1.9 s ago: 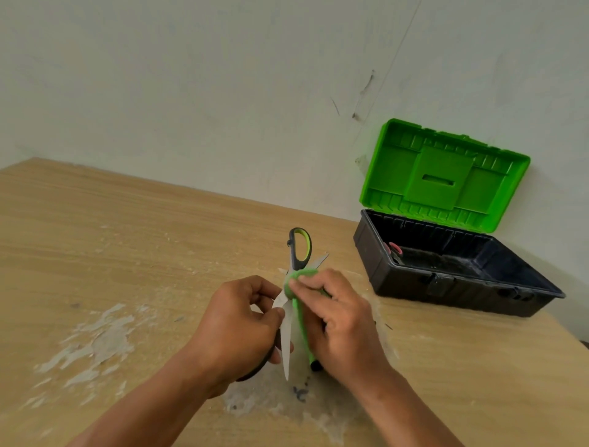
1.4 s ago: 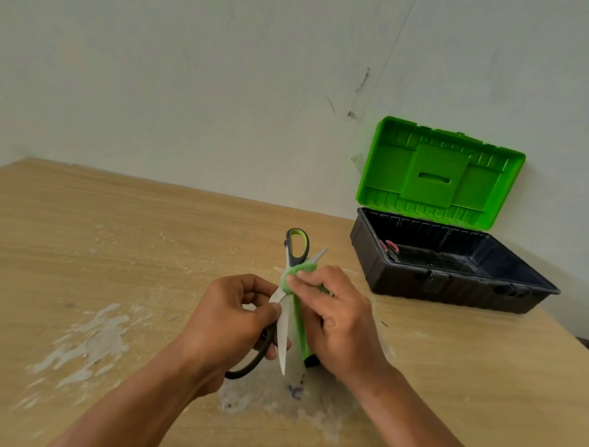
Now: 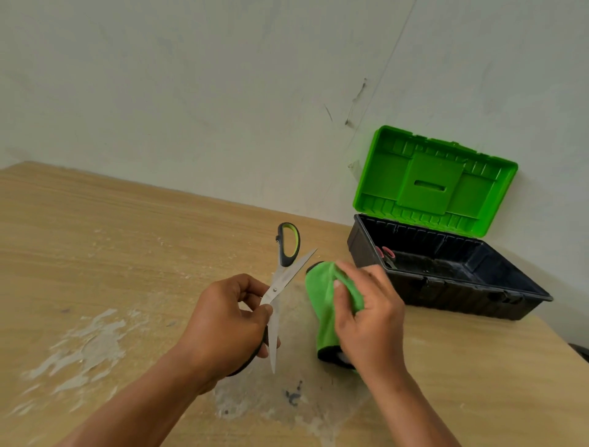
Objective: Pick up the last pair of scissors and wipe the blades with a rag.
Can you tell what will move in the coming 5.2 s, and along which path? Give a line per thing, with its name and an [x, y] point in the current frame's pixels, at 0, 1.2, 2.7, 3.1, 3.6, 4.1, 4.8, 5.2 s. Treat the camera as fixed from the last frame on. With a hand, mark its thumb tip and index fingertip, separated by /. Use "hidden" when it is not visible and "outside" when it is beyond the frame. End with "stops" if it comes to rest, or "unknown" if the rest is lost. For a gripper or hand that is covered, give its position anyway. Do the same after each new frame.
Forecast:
black and green handled scissors: [274, 289] [288, 301] [285, 300] [282, 296] [269, 291] [245, 267] [264, 261] [252, 263]
green and grey rag: [329, 312] [310, 330] [306, 325] [301, 342] [291, 356] [293, 376] [330, 319] [322, 307]
left hand: [263, 304]/[271, 301] [277, 314]/[284, 313] [274, 312]/[280, 309] [274, 308]/[281, 307] [254, 300]/[272, 301] [234, 281]/[242, 270] [262, 296]/[272, 263] [264, 268]/[267, 266]
right hand: [344, 280]/[344, 262] [312, 285]/[309, 272] [310, 278]/[305, 268] [295, 292]/[288, 281] [278, 305]/[264, 295] [273, 342]/[260, 342] [352, 280]/[350, 269] [349, 272]/[339, 263]

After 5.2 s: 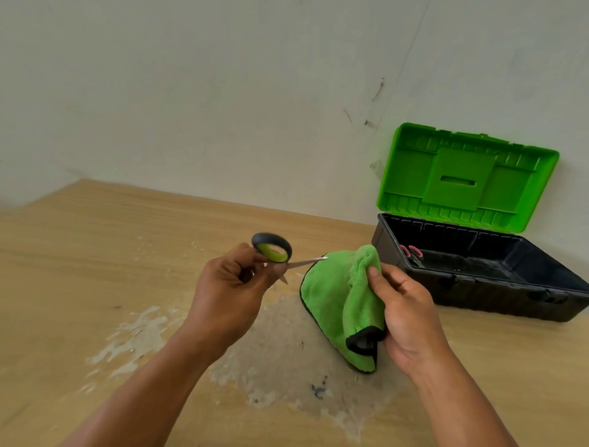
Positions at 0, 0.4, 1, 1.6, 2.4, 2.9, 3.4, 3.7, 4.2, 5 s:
black and green handled scissors: [273, 262] [275, 278] [297, 307] [302, 300] [302, 306] [301, 303] [300, 303] [298, 301] [293, 300] [282, 287]
green and grey rag: [344, 304] [364, 294] [320, 321] [326, 326] [329, 323] [327, 326] [321, 332] [363, 304] [315, 330] [327, 354]
left hand: [285, 266]/[287, 265] [281, 258]/[284, 265] [303, 297]/[318, 288] [297, 294]/[306, 293] [298, 302]/[305, 302] [297, 300]/[306, 302] [296, 301]/[305, 304] [294, 295]/[298, 290] [280, 315]/[302, 288] [278, 301]/[290, 277]
right hand: [370, 270]/[360, 262] [385, 260]/[380, 247] [321, 292]/[317, 266] [323, 287]/[319, 269] [331, 279]/[327, 268] [328, 281]/[324, 268] [318, 290]/[310, 276] [396, 264]/[388, 253] [302, 298]/[293, 284] [303, 318]/[292, 308]

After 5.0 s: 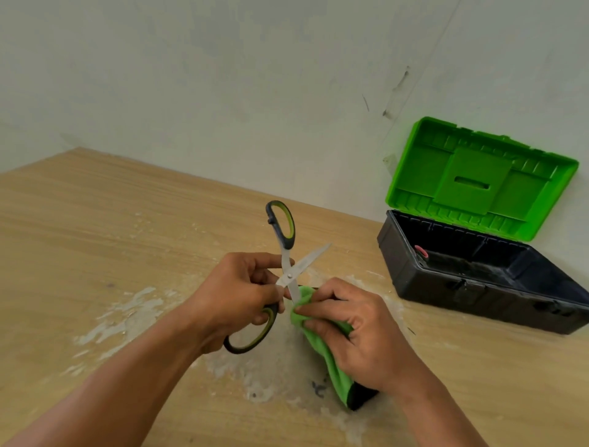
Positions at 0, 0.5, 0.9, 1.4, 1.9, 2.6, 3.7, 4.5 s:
black and green handled scissors: [288, 277] [290, 275] [281, 267] [291, 278] [300, 286] [275, 260] [274, 238] [350, 206]
green and grey rag: [331, 350] [327, 342] [333, 362] [324, 343] [331, 357] [326, 365] [355, 319] [330, 323]
left hand: [283, 291]/[297, 267] [283, 280]/[296, 267] [276, 274]/[286, 260] [285, 281]/[299, 270] [290, 289]/[304, 278] [263, 269]/[274, 253] [266, 256]/[275, 240] [292, 198]/[294, 193]
right hand: [308, 311]/[297, 300] [307, 304]/[294, 295] [311, 332]/[297, 324] [305, 298]/[293, 291] [308, 309]/[297, 300] [307, 346]/[296, 338] [336, 311]/[345, 278] [343, 294]/[340, 280]

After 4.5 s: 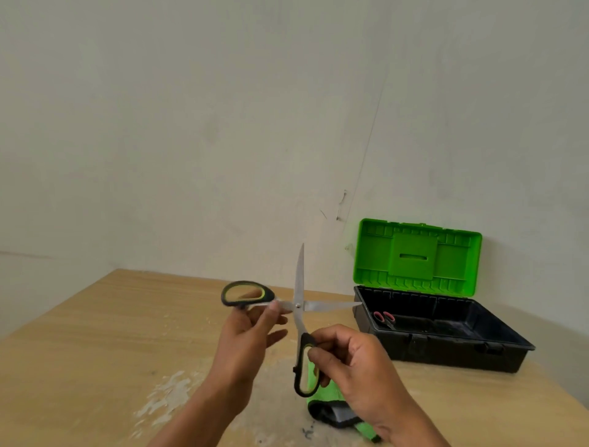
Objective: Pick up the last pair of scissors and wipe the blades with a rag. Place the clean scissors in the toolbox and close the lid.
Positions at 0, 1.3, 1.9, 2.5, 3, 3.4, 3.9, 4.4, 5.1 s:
black and green handled scissors: [298, 307] [352, 303] [400, 294] [437, 326] [438, 331] [438, 331] [438, 331] [438, 331] hidden
green toolbox lid: [416, 257] [416, 257] [416, 257] [416, 257] [416, 257] [411, 253] [427, 258] [441, 277] [438, 298]
left hand: [275, 304]/[276, 299] [341, 324]/[336, 309] [387, 292]/[387, 287] [394, 320]/[379, 291] [393, 325]/[377, 295] [393, 325]/[376, 301] [382, 292]/[360, 262] [389, 278]/[381, 256] [387, 319]/[382, 294]
right hand: [308, 354]/[305, 346] [374, 306]/[370, 291] [406, 293]/[398, 288] [446, 332]/[440, 328] [439, 305]/[436, 304] [417, 241]/[418, 215] [447, 243]/[437, 238] [458, 287]/[458, 267] [459, 332]/[455, 308]

